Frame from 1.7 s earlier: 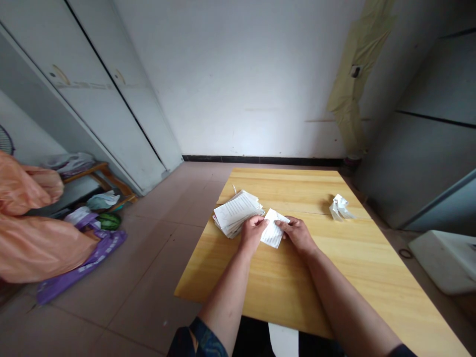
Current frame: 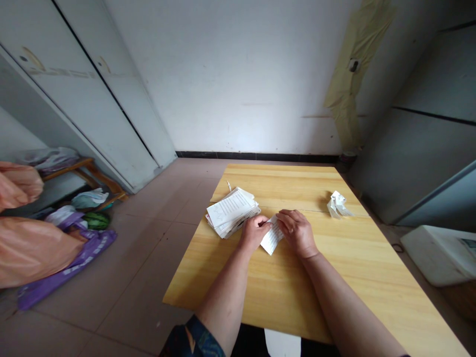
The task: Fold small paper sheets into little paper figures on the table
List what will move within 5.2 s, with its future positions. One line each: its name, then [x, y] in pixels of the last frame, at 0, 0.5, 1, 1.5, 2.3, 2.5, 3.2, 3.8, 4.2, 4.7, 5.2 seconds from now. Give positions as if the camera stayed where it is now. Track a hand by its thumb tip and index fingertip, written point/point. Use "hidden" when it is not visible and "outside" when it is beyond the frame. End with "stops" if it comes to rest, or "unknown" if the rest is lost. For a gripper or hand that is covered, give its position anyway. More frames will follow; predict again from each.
small printed paper sheet: [272, 234] [273, 223] [281, 216] [280, 214] [279, 218] [280, 218] [283, 223] [281, 219] [280, 214] stops
left hand: [271, 224]/[271, 227] [267, 220]/[270, 210] [269, 218]/[276, 201] [273, 216]/[276, 207] [273, 230]/[278, 223] [269, 227]/[279, 226] [268, 229]/[282, 222] [268, 227]/[276, 229] [269, 220]/[271, 223] [268, 215]/[267, 196] [269, 217]/[272, 207]
right hand: [280, 219]/[275, 218] [287, 220]/[286, 222] [290, 210]/[292, 211] [288, 212]/[283, 209] [287, 224]/[284, 226] [291, 222]/[287, 225] [294, 227]/[285, 223] [294, 226]/[287, 223] [292, 216]/[294, 223] [290, 212]/[290, 215] [289, 213]/[290, 214]

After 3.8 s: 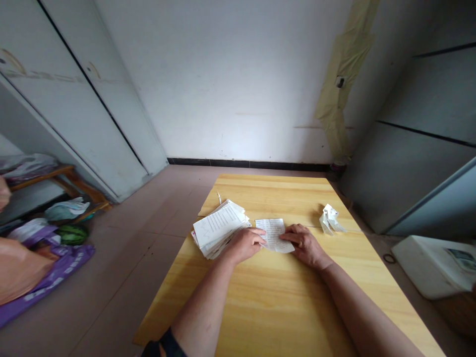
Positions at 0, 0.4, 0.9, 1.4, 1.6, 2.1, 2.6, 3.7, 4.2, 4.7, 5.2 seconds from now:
left hand: [258, 244]/[268, 246] [260, 237]/[262, 239] [259, 231]/[258, 210] [260, 232]/[263, 221] [260, 232]/[263, 224] [263, 233]/[267, 233] [265, 235]/[268, 232] [256, 236]/[267, 232] [263, 244]/[269, 240] [269, 248]/[275, 239] [278, 246]/[274, 239]
right hand: [286, 243]/[279, 239] [284, 232]/[286, 239] [282, 227]/[282, 230] [281, 228]/[282, 229] [281, 229]/[283, 228] [280, 230]/[277, 223] [274, 244]/[272, 245] [278, 248]/[274, 244] [283, 239]/[281, 231] [285, 238]/[281, 227] [278, 243]/[275, 239]

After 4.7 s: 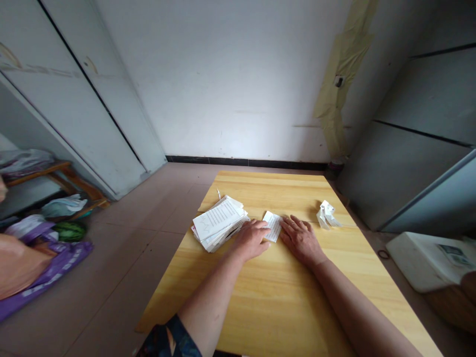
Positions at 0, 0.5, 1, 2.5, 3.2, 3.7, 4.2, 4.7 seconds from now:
left hand: [268, 243]/[273, 234] [276, 240]/[272, 234] [267, 232]/[272, 231] [270, 234]/[274, 233] [266, 233]/[271, 233] stops
right hand: [283, 232]/[279, 223] [276, 238]/[273, 234] [284, 231]/[282, 232] [281, 220]/[279, 220] [282, 228]/[280, 231] [275, 234]/[270, 227] [280, 227]/[276, 220] [276, 231]/[272, 222]

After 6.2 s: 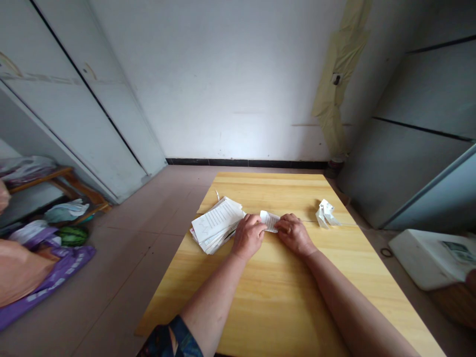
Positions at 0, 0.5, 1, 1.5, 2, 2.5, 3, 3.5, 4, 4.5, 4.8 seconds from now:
right hand: [281, 230]/[275, 229] [289, 233]/[278, 227] [277, 232]/[275, 231] [276, 227]/[276, 227] [275, 226]/[275, 226] [274, 227]/[275, 227] [275, 226]/[276, 227] [279, 223]/[279, 224] [280, 225]/[276, 216] [285, 227]/[278, 225] [288, 235]/[279, 228]

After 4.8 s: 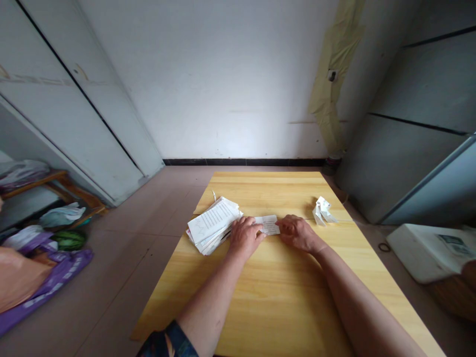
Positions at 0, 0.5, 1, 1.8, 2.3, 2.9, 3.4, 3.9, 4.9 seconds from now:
right hand: [285, 233]/[276, 226] [277, 232]/[272, 230] [270, 225]/[272, 224] [272, 224]/[272, 223] [272, 223]/[273, 224] [272, 223]/[272, 223] [277, 221]/[275, 222] [271, 232]/[264, 231] [282, 225]/[277, 226]

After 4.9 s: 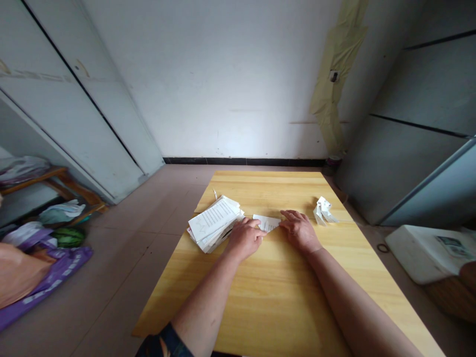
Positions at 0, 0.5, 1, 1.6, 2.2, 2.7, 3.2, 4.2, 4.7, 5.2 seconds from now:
left hand: [260, 236]/[268, 235] [262, 237]/[268, 236] [265, 239]/[270, 237] [268, 238]/[271, 239] [270, 235]/[269, 237] [272, 233]/[269, 223] [271, 235]/[268, 217] [269, 234]/[267, 213] [271, 236]/[266, 218] [262, 222]/[264, 219]
right hand: [283, 224]/[277, 225] [280, 225]/[275, 227] [273, 230]/[266, 228] [275, 229]/[276, 219] [275, 227]/[273, 220] [274, 226]/[274, 220] [276, 227]/[273, 221] [273, 227]/[267, 220] [276, 224]/[272, 222] [277, 222]/[275, 223]

